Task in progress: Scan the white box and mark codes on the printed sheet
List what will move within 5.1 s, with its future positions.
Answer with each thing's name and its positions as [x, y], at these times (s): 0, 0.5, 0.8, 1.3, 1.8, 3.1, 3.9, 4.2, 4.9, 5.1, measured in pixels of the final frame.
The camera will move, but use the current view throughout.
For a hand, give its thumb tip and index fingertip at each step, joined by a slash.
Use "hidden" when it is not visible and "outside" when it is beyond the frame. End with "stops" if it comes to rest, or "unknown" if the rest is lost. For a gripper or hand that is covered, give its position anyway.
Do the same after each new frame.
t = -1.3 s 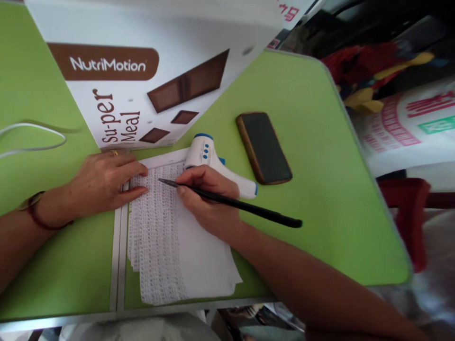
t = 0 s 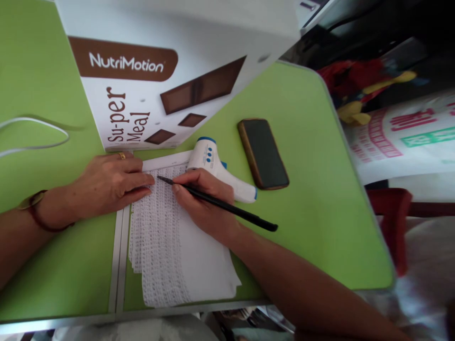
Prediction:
right hand: [173, 185]/[172, 186] [176, 184]/[174, 185] [175, 185]/[174, 188] [177, 184]/[176, 187] [179, 183]/[179, 187] [175, 187]/[174, 189] [177, 187]/[176, 188] [178, 188]/[178, 191] [180, 187]/[181, 189] [176, 189]/[174, 192]

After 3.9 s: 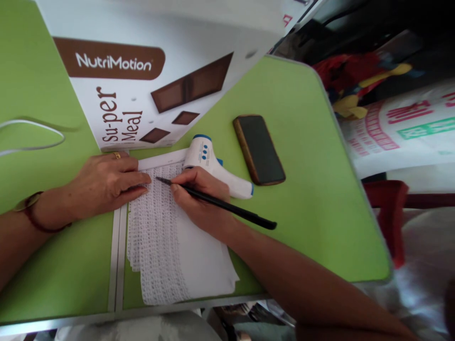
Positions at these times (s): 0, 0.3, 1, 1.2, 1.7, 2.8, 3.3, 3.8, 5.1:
right hand: [173, 186]/[172, 187] [174, 186]/[174, 189] [176, 185]/[177, 187] [172, 187]/[170, 190] [173, 189]/[171, 193] [175, 189]/[176, 193] [176, 188]/[177, 191] [172, 190]/[170, 193] [176, 190]/[177, 195]

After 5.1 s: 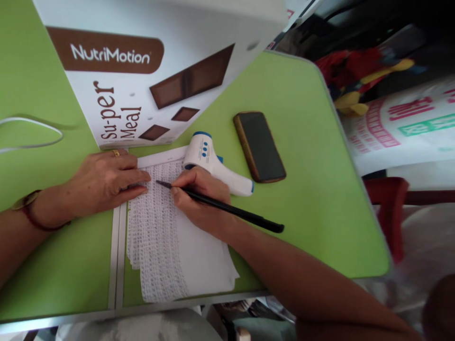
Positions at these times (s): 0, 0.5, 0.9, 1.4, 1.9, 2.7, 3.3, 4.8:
white NutriMotion box: [151, 58] [151, 58] [151, 58] [151, 58] [150, 79] [148, 107] [146, 103] [150, 96]
white and blue infrared thermometer: [213, 165] [213, 165] [213, 165] [213, 165] [202, 161] [188, 145] [185, 143] [187, 138]
black pen: [220, 206] [221, 204] [223, 204] [181, 215] [192, 254] stops
left hand: [146, 185]/[146, 178] [145, 186]/[146, 179] [146, 186]/[145, 178] [132, 174]/[126, 161] unknown
right hand: [176, 188]/[177, 193] [176, 187]/[178, 192] [178, 186]/[180, 193] [175, 191]/[160, 188] [206, 174]/[205, 160] [143, 162]/[149, 164] [140, 166]/[152, 162] [147, 155]/[143, 156]

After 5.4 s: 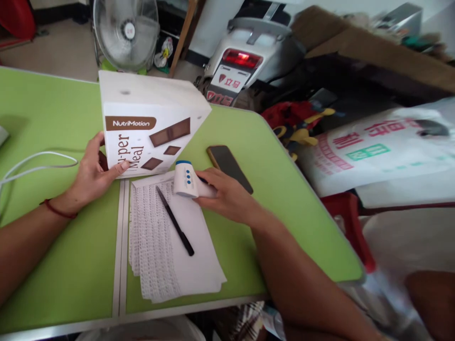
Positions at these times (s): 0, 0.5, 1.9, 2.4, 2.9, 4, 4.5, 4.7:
black pen: [176, 222] [176, 222] [202, 210] [199, 212] [201, 211] [204, 211] stops
right hand: [194, 196]/[187, 179] [193, 197]/[191, 185] [170, 202]/[170, 202] [170, 202]/[168, 203] [172, 201]/[170, 202] stops

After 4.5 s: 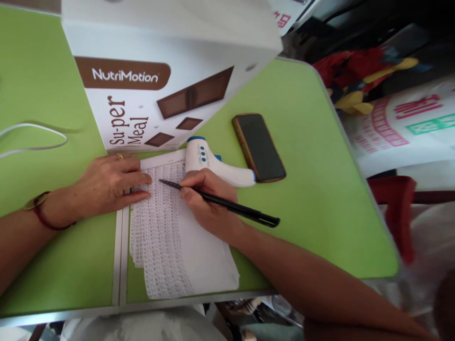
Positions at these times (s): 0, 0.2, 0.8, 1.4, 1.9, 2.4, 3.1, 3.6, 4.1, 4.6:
right hand: [183, 188]/[183, 191] [181, 189]/[181, 191] [177, 193]/[177, 193] [178, 192]/[179, 193] [180, 191]/[180, 193] [183, 188]/[183, 192] [178, 193]/[178, 193] [175, 193]/[173, 193] [175, 193]/[176, 195] [177, 193]/[177, 195]

